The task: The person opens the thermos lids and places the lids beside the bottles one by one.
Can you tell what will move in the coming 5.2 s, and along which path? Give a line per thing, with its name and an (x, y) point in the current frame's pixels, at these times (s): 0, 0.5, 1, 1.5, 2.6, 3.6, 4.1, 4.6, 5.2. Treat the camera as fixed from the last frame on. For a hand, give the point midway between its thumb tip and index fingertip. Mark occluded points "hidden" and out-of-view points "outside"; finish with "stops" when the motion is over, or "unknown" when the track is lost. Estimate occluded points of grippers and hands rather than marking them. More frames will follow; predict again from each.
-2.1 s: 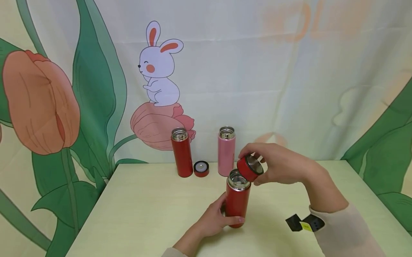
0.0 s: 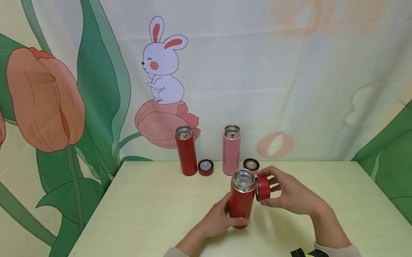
red thermos lid: (263, 188) (261, 197) (260, 202) (260, 205) (259, 208) (261, 208) (262, 209) stops
right hand: (247, 182) (246, 190) (245, 195) (245, 197) (246, 200) (248, 202) stops

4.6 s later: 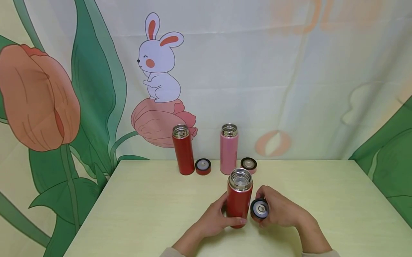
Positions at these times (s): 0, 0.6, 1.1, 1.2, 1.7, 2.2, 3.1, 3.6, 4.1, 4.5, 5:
red thermos bottle: (239, 199) (238, 199) (238, 199) (238, 199) (238, 199) (236, 197) (210, 185) (195, 181) (186, 178) (181, 177) (178, 176)
red thermos lid: (259, 211) (259, 211) (259, 211) (259, 211) (259, 211) (258, 211) (238, 203) (224, 199) (214, 194) (206, 193) (202, 192)
left hand: (233, 195) (233, 195) (233, 196) (233, 196) (234, 198) (233, 196) (210, 183) (197, 179) (189, 178) (184, 176) (182, 175)
right hand: (248, 203) (247, 203) (247, 206) (247, 206) (246, 206) (246, 206) (226, 193) (215, 189) (206, 185) (200, 183) (197, 182)

